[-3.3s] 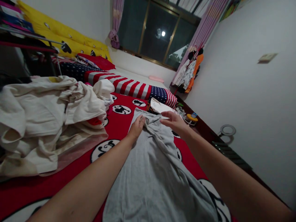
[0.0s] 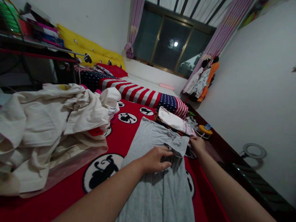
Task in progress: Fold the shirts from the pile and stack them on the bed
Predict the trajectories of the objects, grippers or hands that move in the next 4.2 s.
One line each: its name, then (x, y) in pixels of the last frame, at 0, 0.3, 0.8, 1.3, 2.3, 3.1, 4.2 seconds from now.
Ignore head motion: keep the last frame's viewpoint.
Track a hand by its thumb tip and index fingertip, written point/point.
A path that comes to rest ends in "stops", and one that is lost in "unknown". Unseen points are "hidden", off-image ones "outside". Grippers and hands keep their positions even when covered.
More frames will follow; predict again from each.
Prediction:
left hand: (171, 166)/(179, 159) (170, 168)/(178, 164) (166, 152)/(170, 142) (161, 144)/(161, 131) (152, 142)/(156, 136) (157, 146)/(155, 139) (156, 142)/(154, 140)
right hand: (190, 137)/(190, 137) (174, 132)/(176, 133) (177, 131)/(178, 132) (181, 146)/(180, 137) (165, 135)/(164, 134) (153, 132)/(150, 127) (158, 127)/(157, 126)

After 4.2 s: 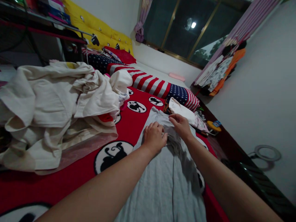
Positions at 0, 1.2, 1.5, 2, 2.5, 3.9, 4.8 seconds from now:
grey T-shirt: (164, 166) (157, 199) (156, 206) (158, 201) (161, 205) (162, 206) outside
left hand: (166, 134)/(164, 132) (158, 159)/(161, 141) (149, 182)/(155, 164) (150, 182)/(156, 168) (150, 182)/(157, 168) (151, 183)/(156, 167) (111, 207)/(136, 207)
right hand: (169, 119)/(168, 118) (182, 170)/(179, 156) (182, 170)/(179, 157) (183, 171)/(180, 159) (181, 191)/(176, 182) outside outside

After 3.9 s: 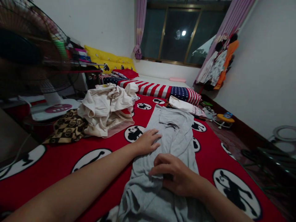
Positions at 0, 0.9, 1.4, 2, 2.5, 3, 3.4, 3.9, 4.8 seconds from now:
grey T-shirt: (166, 149) (167, 159) (167, 155) (175, 130) (175, 132) (172, 147) (171, 151) stops
left hand: (159, 145)/(162, 137) (137, 151)/(151, 152) (133, 181)/(148, 193) (161, 114)/(159, 120) (156, 130)/(156, 123) (152, 137)/(153, 135) (182, 133)/(190, 132) (183, 123)/(188, 124) (188, 118)/(186, 117)
right hand: (161, 181)/(151, 177) (206, 192)/(192, 181) (198, 193)/(188, 194) (195, 125)/(195, 128) (194, 140)/(194, 130) (195, 137)/(197, 136) (186, 133)/(186, 132) (189, 133)/(188, 133) (193, 130)/(193, 130)

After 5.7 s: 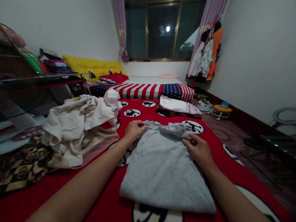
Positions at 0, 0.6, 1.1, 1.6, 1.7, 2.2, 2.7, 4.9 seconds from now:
grey T-shirt: (164, 165) (165, 166) (167, 164) (168, 167) (168, 167) (168, 162) (170, 151) (178, 144)
left hand: (148, 126)/(146, 127) (151, 131)/(151, 123) (147, 125)/(146, 118) (160, 137)/(158, 126) (156, 133)/(152, 123) (156, 137)/(157, 126) (149, 130)/(148, 122) (137, 118)/(140, 119)
right hand: (184, 139)/(183, 136) (176, 139)/(174, 139) (188, 129)/(190, 127) (172, 135)/(175, 125) (175, 134)/(179, 125) (171, 141)/(170, 128) (145, 187)/(139, 157) (195, 129)/(195, 124)

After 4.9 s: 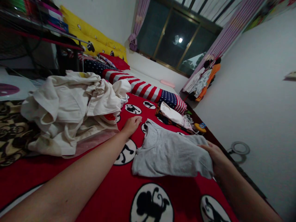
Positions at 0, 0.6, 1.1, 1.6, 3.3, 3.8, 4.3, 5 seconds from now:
grey T-shirt: (171, 153) (175, 129) (177, 118) stops
cream white shirt: (72, 105) (72, 105) (72, 105) (72, 105) (130, 89) (171, 177) (171, 180) (168, 178)
left hand: (141, 118)/(143, 119) (142, 118)/(144, 120) (141, 118)/(143, 119) (142, 124)/(144, 123) (173, 18)/(169, 30) (151, 139)/(146, 131) (151, 174)/(153, 165) (154, 152)/(148, 151)

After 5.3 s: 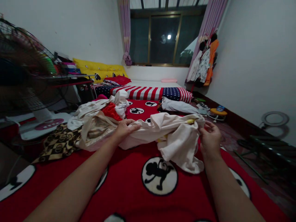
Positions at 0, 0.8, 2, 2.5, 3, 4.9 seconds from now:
cream white shirt: (169, 133) (158, 142) (144, 134) (141, 141) (144, 142) (161, 146)
left hand: (141, 126)/(138, 127) (166, 171)/(170, 168) (119, 118)/(114, 113) (149, 139)/(148, 125) (135, 122)/(135, 117) (137, 122)/(136, 125)
right hand: (199, 124)/(206, 121) (171, 134)/(174, 121) (166, 135)/(168, 126) (154, 161)/(149, 156) (155, 155)/(151, 147) (213, 125)/(215, 124)

